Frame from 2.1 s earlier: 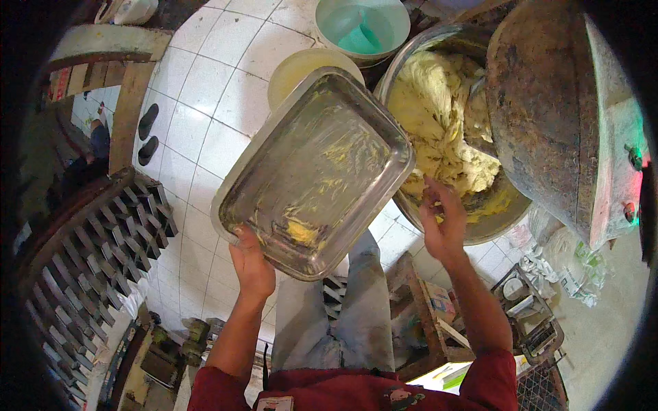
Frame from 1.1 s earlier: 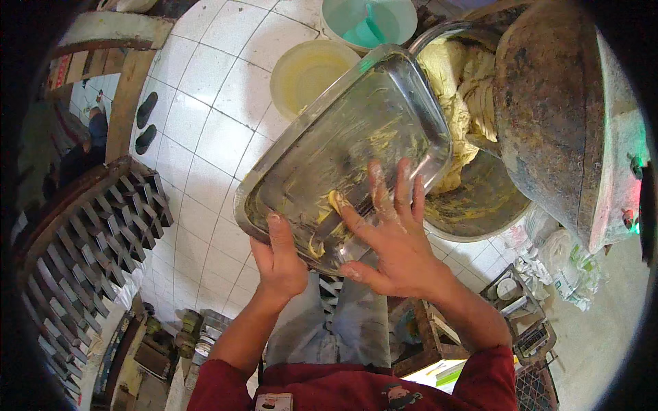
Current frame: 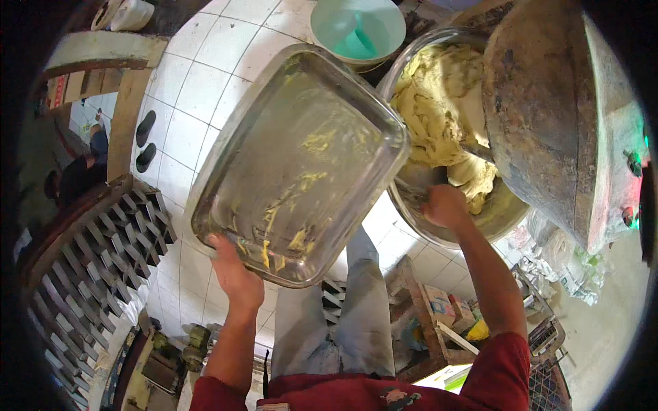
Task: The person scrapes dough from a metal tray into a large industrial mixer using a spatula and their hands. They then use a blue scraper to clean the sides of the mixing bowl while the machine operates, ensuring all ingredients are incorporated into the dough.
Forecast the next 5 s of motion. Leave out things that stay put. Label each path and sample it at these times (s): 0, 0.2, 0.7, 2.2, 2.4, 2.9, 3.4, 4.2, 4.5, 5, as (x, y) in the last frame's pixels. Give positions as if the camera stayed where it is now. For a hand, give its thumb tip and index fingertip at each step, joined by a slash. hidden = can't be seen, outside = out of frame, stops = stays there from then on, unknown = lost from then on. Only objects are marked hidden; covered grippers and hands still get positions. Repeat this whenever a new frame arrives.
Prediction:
rectangular metal tray: (298, 166) (309, 168) (321, 171) (331, 174) (330, 171) (323, 164) (321, 161) (278, 160) (279, 153) (291, 151)
left hand: (230, 238)/(221, 219) (242, 239)/(229, 217) (241, 240)/(230, 215) (272, 267)/(256, 249) (283, 241)/(265, 212) (276, 245)/(249, 220) (298, 263)/(266, 243) (234, 255)/(214, 232) (247, 251)/(218, 236) (241, 238)/(224, 216)
right hand: (432, 201)/(435, 184) (412, 225)/(425, 177) (323, 273)/(317, 204) (388, 191)/(410, 136) (333, 261)/(330, 208) (359, 278)/(358, 230) (322, 314)/(316, 260) (444, 187)/(446, 157) (422, 224)/(413, 185) (369, 276)/(359, 224)

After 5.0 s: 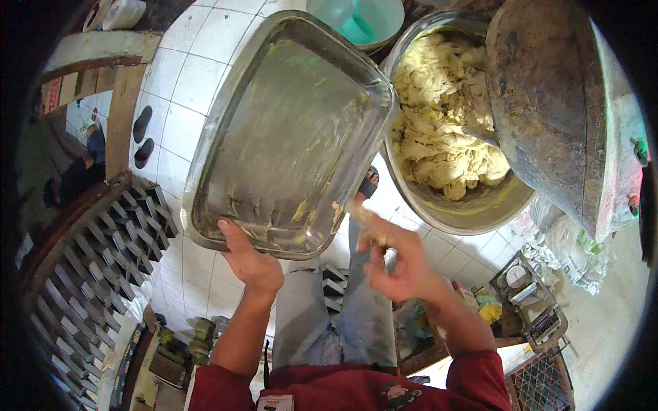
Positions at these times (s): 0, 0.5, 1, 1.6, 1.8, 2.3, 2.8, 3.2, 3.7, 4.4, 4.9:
rectangular metal tray: (290, 137) (314, 145) (294, 137) (273, 118) (280, 119) (285, 122) (292, 127) (293, 124) (308, 127) (255, 157) (257, 155)
left hand: (240, 227)/(223, 206) (270, 235)/(237, 212) (273, 240)/(228, 236) (218, 249)/(201, 210) (220, 241)/(201, 208) (216, 266)/(217, 204) (245, 278)/(209, 230) (242, 262)/(209, 219) (285, 257)/(228, 250) (210, 239)/(200, 224) (235, 245)/(208, 228)
right hand: (373, 263)/(363, 209) (359, 298)/(336, 249) (391, 278)/(359, 220) (442, 178)/(448, 145) (417, 225)/(416, 175) (337, 302)/(311, 237) (345, 287)/(335, 212) (337, 290)/(316, 217) (413, 282)/(334, 240) (446, 166)/(457, 131) (447, 181)/(458, 149)

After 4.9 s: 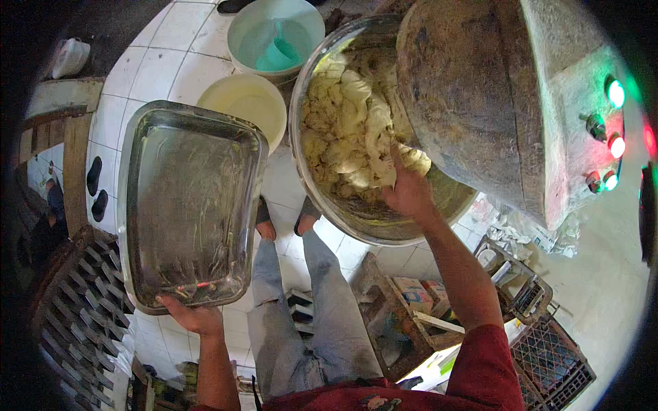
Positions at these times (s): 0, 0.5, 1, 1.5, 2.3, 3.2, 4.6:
rectangular metal tray: (192, 206) (203, 198) (204, 202) (281, 229) (455, 356) stops
left hand: (189, 294)/(163, 281) (190, 285)/(162, 274) (175, 284)/(159, 269) (204, 248)/(201, 217) (467, 365)/(457, 354) (479, 280)/(472, 271) (436, 300)/(430, 284)
right hand: (384, 195)/(391, 160) (425, 160)/(410, 152) (373, 201)/(379, 193) (371, 302)/(380, 290) (408, 361)/(414, 360) (459, 363)/(470, 359) (462, 366)/(475, 353)

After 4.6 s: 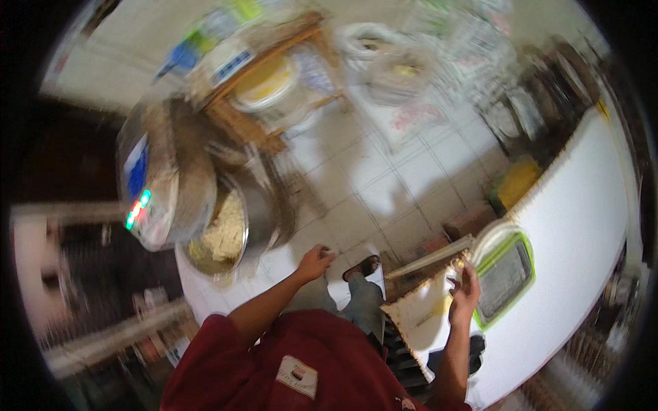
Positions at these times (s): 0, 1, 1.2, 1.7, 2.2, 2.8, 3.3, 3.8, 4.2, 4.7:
rectangular metal tray: (503, 279) (503, 279) (503, 279) (503, 279) (503, 279) (503, 279) (497, 213) (388, 108) (300, 92) (313, 100)
green plastic tray: (503, 282) (503, 282) (503, 282) (503, 282) (503, 282) (503, 282) (500, 213) (389, 107) (301, 92) (313, 99)
round white bucket lid: (495, 263) (495, 263) (495, 263) (495, 263) (495, 263) (500, 262) (499, 199) (377, 102) (292, 99) (307, 112)
yellow spatula: (440, 308) (440, 308) (440, 308) (440, 308) (429, 314) (492, 300) (503, 229) (400, 109) (308, 89) hidden
left hand: (333, 256)/(328, 249) (250, 343)/(255, 345) (251, 329)/(257, 330) (246, 255)/(249, 255) (422, 245)/(421, 238) (487, 237)/(481, 230) (471, 179)/(463, 178) (345, 133)/(346, 135) (287, 130)/(290, 133) (296, 123)/(291, 129)
right hand: (453, 292)/(464, 261) (260, 245)/(253, 232) (264, 238)/(264, 229) (385, 298)/(400, 299) (410, 328)/(414, 331) (466, 316)/(469, 324) (495, 300)/(493, 300) (497, 181)/(497, 180) (438, 131)/(441, 131) (386, 87)/(390, 85)

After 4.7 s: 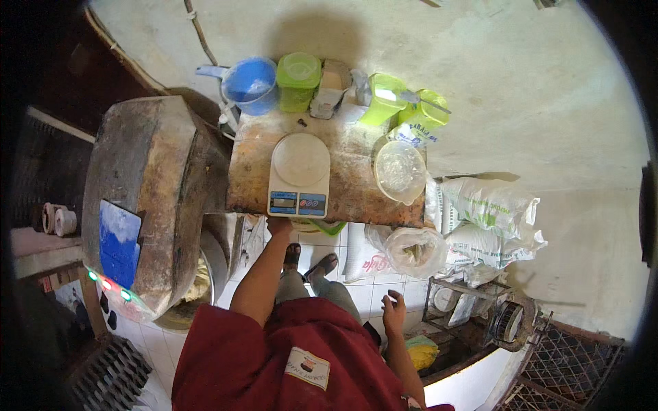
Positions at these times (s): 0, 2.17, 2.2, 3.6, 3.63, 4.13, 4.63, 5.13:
white and blue kitchen scale: (299, 176) (262, 181) (265, 180) (263, 186) stops
black cloth: outside outside outside outside outside outside (373, 331) (404, 168)
left hand: (288, 214)/(279, 212) (242, 206)/(230, 196) (243, 206)/(231, 196) outside outside outside (297, 377)/(279, 373) (297, 361)/(284, 358)
right hand: (386, 298)/(390, 293) (301, 179)/(303, 173) (305, 181)/(307, 174) (327, 369)/(312, 369) (328, 374)/(312, 374) (291, 405)/(285, 398) (390, 327)/(390, 320) (405, 192)/(412, 168)

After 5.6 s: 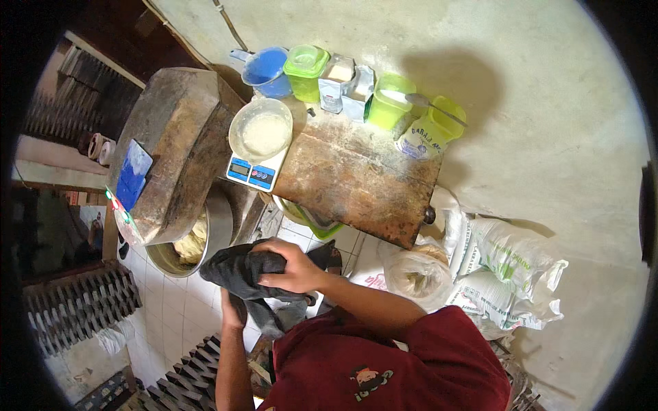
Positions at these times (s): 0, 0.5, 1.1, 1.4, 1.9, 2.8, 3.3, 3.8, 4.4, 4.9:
black cloth: (259, 279) (342, 160) (392, 183) (309, 250) (244, 358) outside (287, 335) (329, 339) (380, 341) (394, 321)
clear water bottle with red cap: outside outside outside outside outside outside outside outside outside (238, 396)
left hand: (224, 282)/(234, 269) (283, 284)/(272, 267) (243, 333)/(240, 331) (263, 313)/(255, 302) (230, 355)/(241, 340) outside outside outside outside (246, 405)/(227, 395)
right hand: (263, 281)/(255, 251) (331, 172)/(338, 151) (398, 204)/(405, 184) (339, 244)/(342, 225) (247, 359)/(241, 346) outside (287, 331)/(300, 310) (331, 336)/(346, 318) (396, 335)/(412, 319) (405, 314)/(413, 305)

